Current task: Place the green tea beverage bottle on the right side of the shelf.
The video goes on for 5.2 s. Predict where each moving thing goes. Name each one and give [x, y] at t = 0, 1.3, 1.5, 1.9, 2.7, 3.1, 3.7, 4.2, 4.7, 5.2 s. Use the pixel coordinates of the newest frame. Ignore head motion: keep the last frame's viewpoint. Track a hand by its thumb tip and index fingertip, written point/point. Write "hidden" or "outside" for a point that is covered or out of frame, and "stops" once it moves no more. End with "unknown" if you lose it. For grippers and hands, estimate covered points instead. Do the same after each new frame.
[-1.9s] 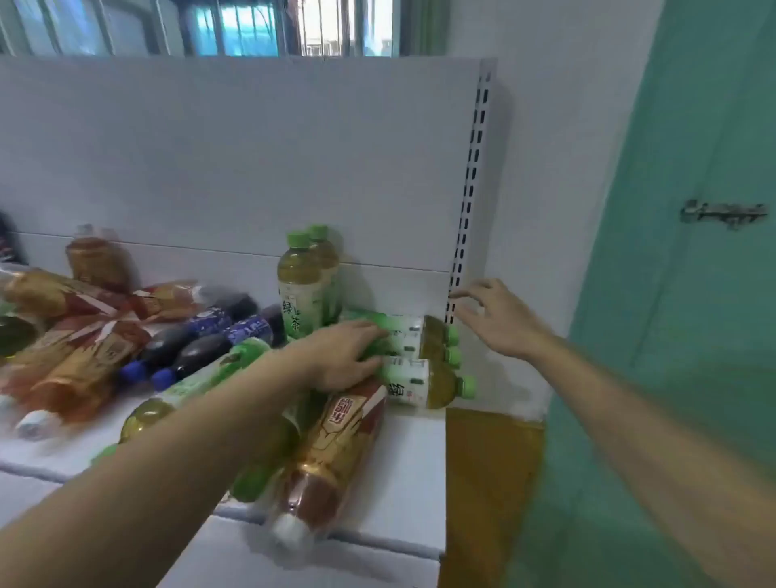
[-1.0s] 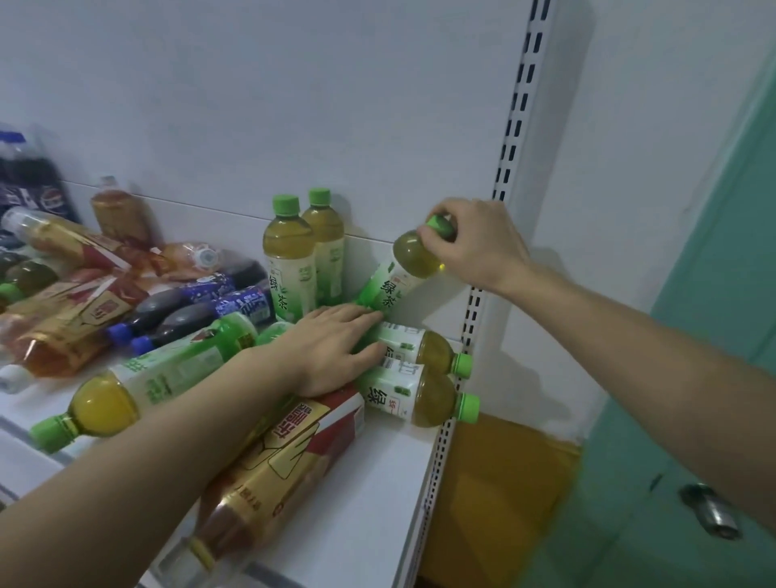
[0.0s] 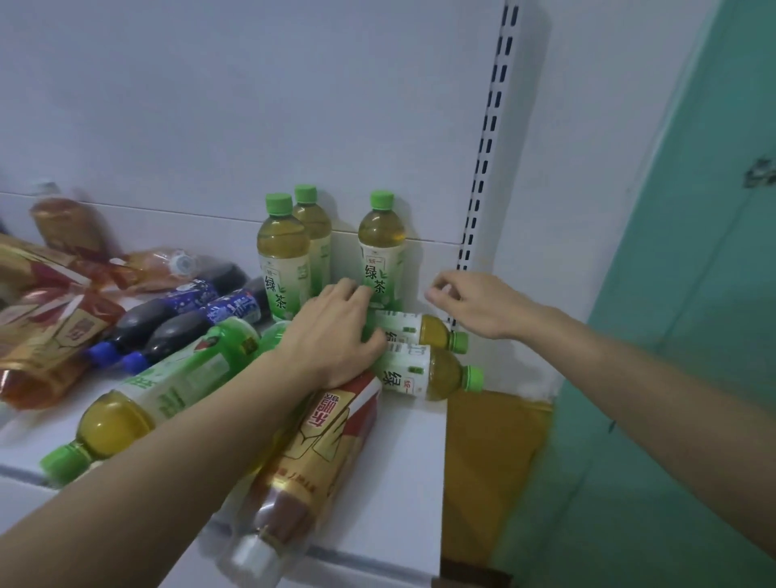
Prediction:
green tea bottle: [412, 331] [376, 271] [372, 233] stops
green tea bottle: [418, 371] [418, 371] [418, 371] [402, 366] [344, 304] [335, 307] stops
Dongpeng drink bottle: [309, 467] [309, 467] [309, 467] [309, 467] [309, 467] [309, 467] [313, 460] [367, 364] [371, 357] [360, 355]
green tea bottle: [274, 337] [274, 337] [274, 337] [274, 337] [258, 405] [255, 410] [231, 418] [231, 418] [231, 418] [223, 411]
green tea bottle: [164, 394] [164, 394] [164, 394] [164, 394] [164, 394] [213, 358] [157, 419] [154, 426] [164, 423] [167, 393]
Pepsi bottle: [200, 325] [200, 325] [200, 325] [200, 325] [200, 325] [200, 325] [200, 325] [200, 325] [200, 325] [211, 301]
Pepsi bottle: [164, 313] [164, 313] [164, 313] [164, 313] [164, 313] [164, 313] [164, 313] [164, 313] [164, 313] [172, 295]
left hand: [386, 326]/[370, 295] [378, 367]/[342, 323] [381, 368]/[346, 322] [350, 361]/[316, 349] [283, 384]/[288, 336] [296, 399]/[293, 334] [262, 363]/[286, 333] [257, 361]/[283, 331] [257, 360]/[276, 331] [179, 332]/[218, 317]
right hand: [427, 289]/[432, 293] [362, 222]/[388, 201] [413, 266]/[431, 258] [444, 348]/[445, 363] [331, 248]/[348, 244] [352, 319]/[336, 274] [264, 580]/[230, 489] [334, 318]/[358, 285] [369, 307]/[416, 283] [267, 413]/[214, 392]

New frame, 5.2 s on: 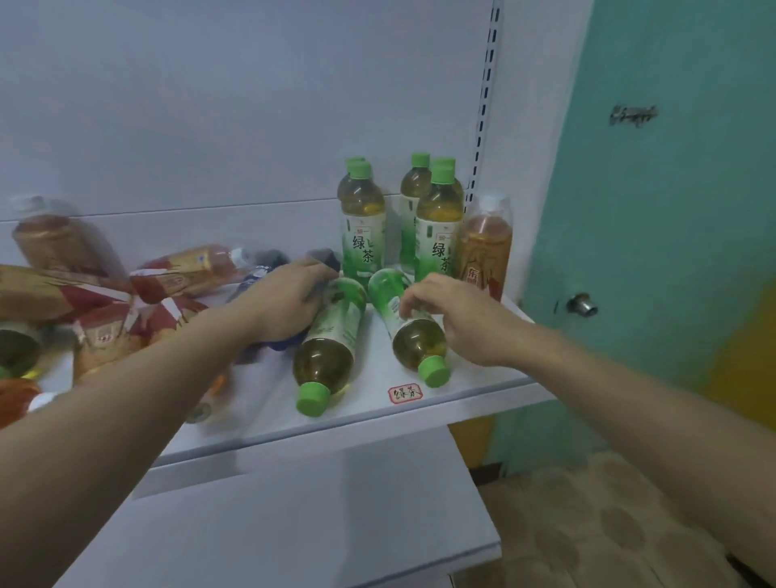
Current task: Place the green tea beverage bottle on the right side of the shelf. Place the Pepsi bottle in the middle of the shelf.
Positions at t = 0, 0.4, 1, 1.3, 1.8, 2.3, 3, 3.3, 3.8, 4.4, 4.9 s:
green tea bottle: [409, 325] [381, 329] [356, 251] [346, 252] [147, 191] stops
green tea bottle: [330, 343] [330, 343] [330, 343] [330, 343] [329, 346] [338, 279] [348, 273] [340, 269] stops
Pepsi bottle: [318, 267] [304, 284] [300, 275] [300, 278] [299, 284] [293, 296] [293, 296] [276, 295] [232, 254] [249, 222] [136, 214]
Pepsi bottle: [261, 276] [250, 287] [251, 281] [251, 284] [253, 285] [256, 299] [255, 297] [250, 299] stops
left hand: [316, 293]/[332, 277] [307, 324]/[313, 290] [310, 317]/[311, 275] [310, 317]/[311, 274] [301, 297]/[310, 280] [252, 300]/[248, 308] [238, 311]/[238, 305] [234, 301]/[239, 299] [204, 268]/[222, 255] [209, 294]/[227, 296] [203, 292]/[212, 304]
right hand: [437, 318]/[397, 314] [420, 361]/[372, 324] [364, 210]/[399, 176] [367, 209]/[403, 187] [341, 383]/[294, 335] [312, 287]/[327, 232] [323, 269]/[340, 251] [268, 337]/[268, 286] [242, 240]/[250, 236] [284, 184]/[281, 146] [211, 305]/[269, 282]

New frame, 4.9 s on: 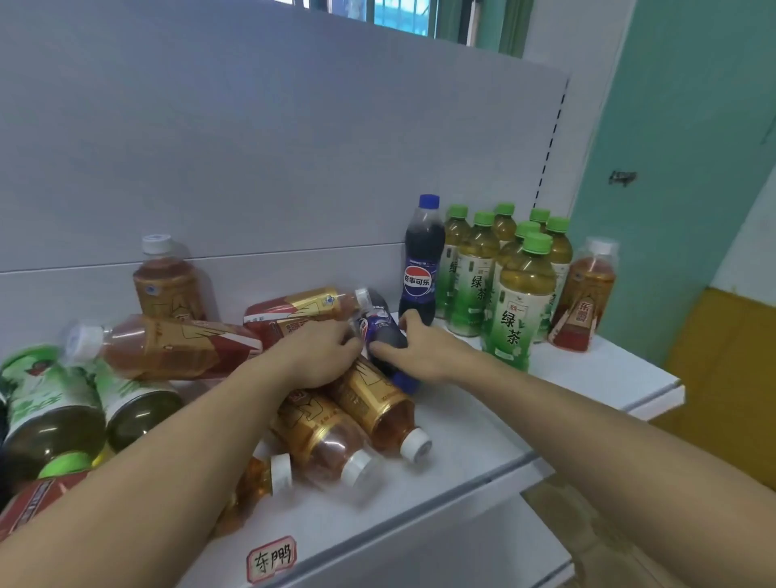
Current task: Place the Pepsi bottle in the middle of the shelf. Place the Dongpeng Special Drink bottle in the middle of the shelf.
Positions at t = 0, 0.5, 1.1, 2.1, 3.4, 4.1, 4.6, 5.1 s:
Pepsi bottle: [386, 339] [398, 331] [383, 267] [384, 245] stops
Dongpeng drink bottle: [303, 310] [303, 310] [303, 310] [305, 321] [321, 284] stops
Dongpeng drink bottle: [376, 406] [376, 406] [376, 406] [376, 406] [376, 406] [397, 326] [393, 310] [383, 305]
Dongpeng drink bottle: [170, 347] [170, 347] [170, 347] [170, 347] [170, 347] [170, 347] [170, 347] [196, 347]
left hand: [361, 337]/[361, 348] [358, 339]/[353, 352] [360, 339]/[357, 348] [360, 340]/[357, 350] [360, 334]/[347, 356] [323, 341]/[316, 336] [226, 376]/[226, 378] [114, 363]/[127, 366]
right hand: [368, 349]/[401, 323] [410, 359]/[419, 322] [374, 214]/[390, 207] [349, 339]/[344, 307] [374, 326]/[390, 327] [398, 260]/[402, 253] [376, 253]/[383, 243] [204, 355]/[203, 299]

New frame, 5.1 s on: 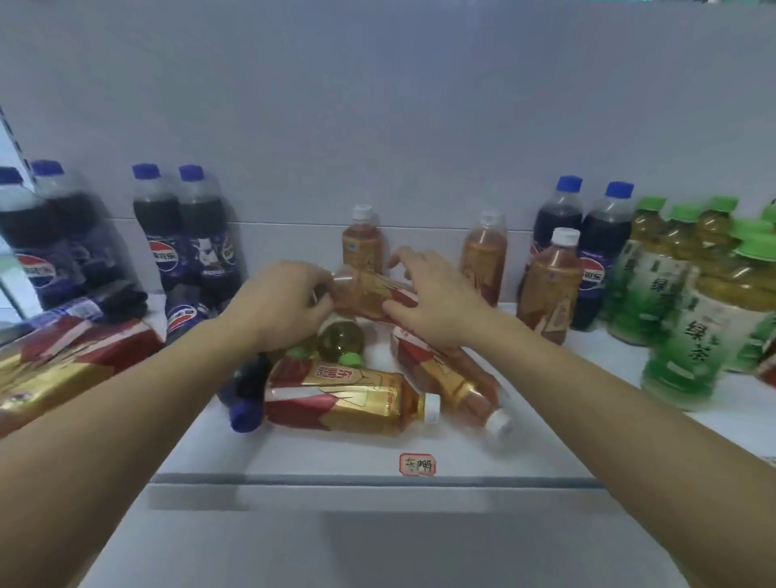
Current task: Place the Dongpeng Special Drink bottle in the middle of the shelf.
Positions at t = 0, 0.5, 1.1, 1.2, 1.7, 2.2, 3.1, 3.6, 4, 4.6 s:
Dongpeng drink bottle: [373, 295] [370, 276] [399, 264] [388, 271] stops
Dongpeng drink bottle: [449, 378] [449, 378] [449, 378] [449, 378] [442, 366] [446, 301] [416, 283] stops
Dongpeng drink bottle: [343, 399] [343, 399] [343, 399] [343, 399] [343, 399] [343, 399] [343, 399] [397, 379] [444, 321] [394, 318]
green tea bottle: [297, 349] [297, 349] [297, 349] [297, 349] [297, 349] [297, 349] [297, 349] [297, 331] [295, 328] [287, 328]
left hand: [331, 292]/[336, 296] [323, 293]/[328, 280] [346, 288]/[346, 287] [345, 287]/[346, 286] [347, 296]/[354, 304] [347, 298]/[352, 307] [338, 295]/[347, 305] [337, 313]/[355, 310] [281, 321]/[291, 310] [259, 309]/[267, 311]
right hand: [384, 299]/[389, 257] [364, 293]/[369, 248] [411, 243]/[435, 227] [417, 252]/[437, 233] [437, 405]/[445, 342] [444, 270]/[457, 254] [375, 356]/[386, 333] [441, 370]/[443, 338] [437, 261]/[434, 256] [316, 340]/[346, 296]

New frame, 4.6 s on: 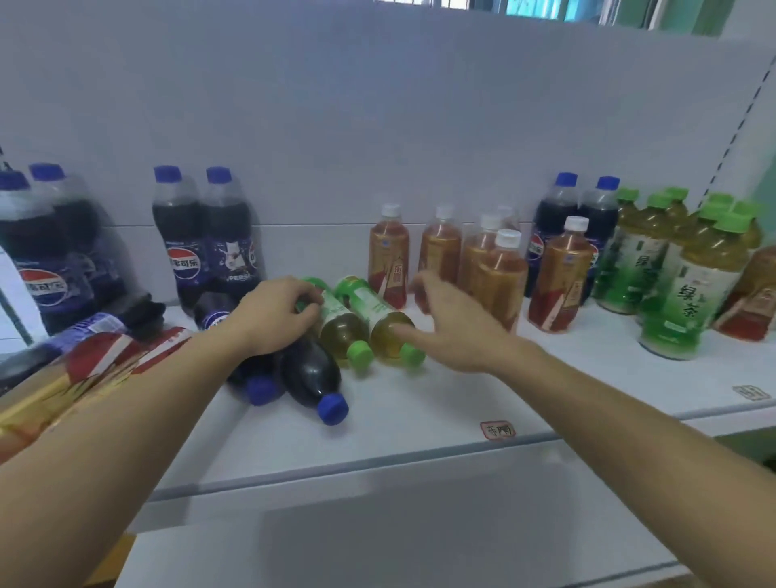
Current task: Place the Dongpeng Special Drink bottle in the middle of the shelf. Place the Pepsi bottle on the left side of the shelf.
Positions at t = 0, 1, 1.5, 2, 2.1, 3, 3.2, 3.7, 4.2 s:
green tea bottle: [381, 321] [352, 250] [344, 254] stops
green tea bottle: [336, 325] [339, 322] [341, 322] [378, 281] [392, 279] [384, 284] stops
Pepsi bottle: [307, 370] [307, 370] [307, 370] [307, 370] [307, 370] [300, 351] [295, 352] [281, 271] [260, 257]
Pepsi bottle: [233, 339] [239, 344] [240, 342] [241, 343] [241, 344] [246, 350] stops
Dongpeng drink bottle: [145, 358] [145, 358] [145, 358] [145, 358] [145, 358] [145, 358] [145, 358] [142, 419] [141, 419]
left hand: [320, 307]/[320, 309] [307, 299]/[300, 303] [304, 298]/[299, 303] [298, 304]/[297, 305] [299, 304]/[297, 305] [240, 306]/[245, 307] [206, 329]/[210, 327] [195, 328]/[203, 328] [194, 318]/[199, 320]
right hand: [390, 329]/[406, 287] [338, 202]/[351, 183] [339, 338]/[364, 321] [386, 218]/[402, 219] [380, 210]/[398, 212] [301, 407]/[336, 369] [309, 398]/[337, 364] [276, 212]/[294, 205] [231, 194]/[262, 191]

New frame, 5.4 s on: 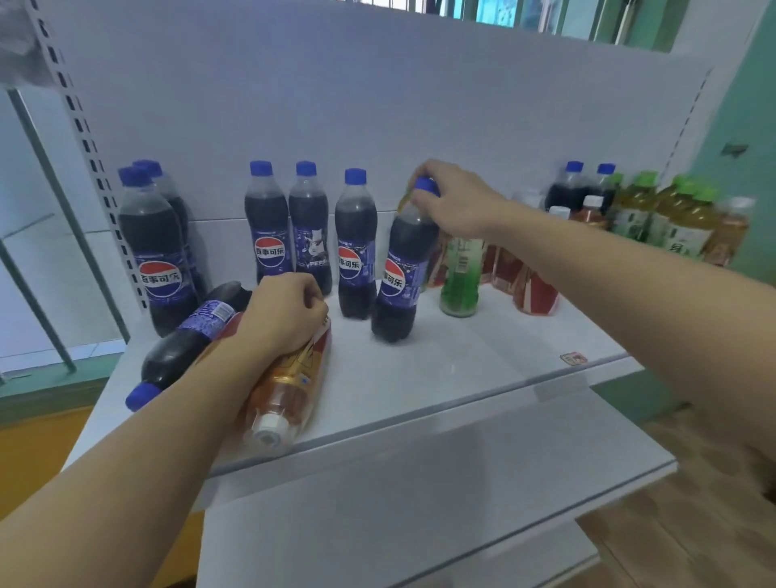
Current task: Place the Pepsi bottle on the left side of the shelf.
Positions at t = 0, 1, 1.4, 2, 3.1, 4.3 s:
Dongpeng drink bottle: [287, 386] [290, 383] [266, 368] [298, 281] [143, 289] [143, 289]
Dongpeng drink bottle: [224, 339] [224, 339] [224, 339] [224, 339] [211, 315] [235, 281]
left hand: [320, 300]/[320, 296] [194, 311]/[205, 312] [148, 328]/[175, 329] [163, 351]/[180, 340] [167, 345]/[174, 346] [173, 345]/[154, 332]
right hand: [414, 190]/[412, 188] [343, 371]/[277, 340] [292, 398]/[241, 351] [307, 268]/[317, 225] [186, 356]/[200, 286] [185, 389]/[133, 351]

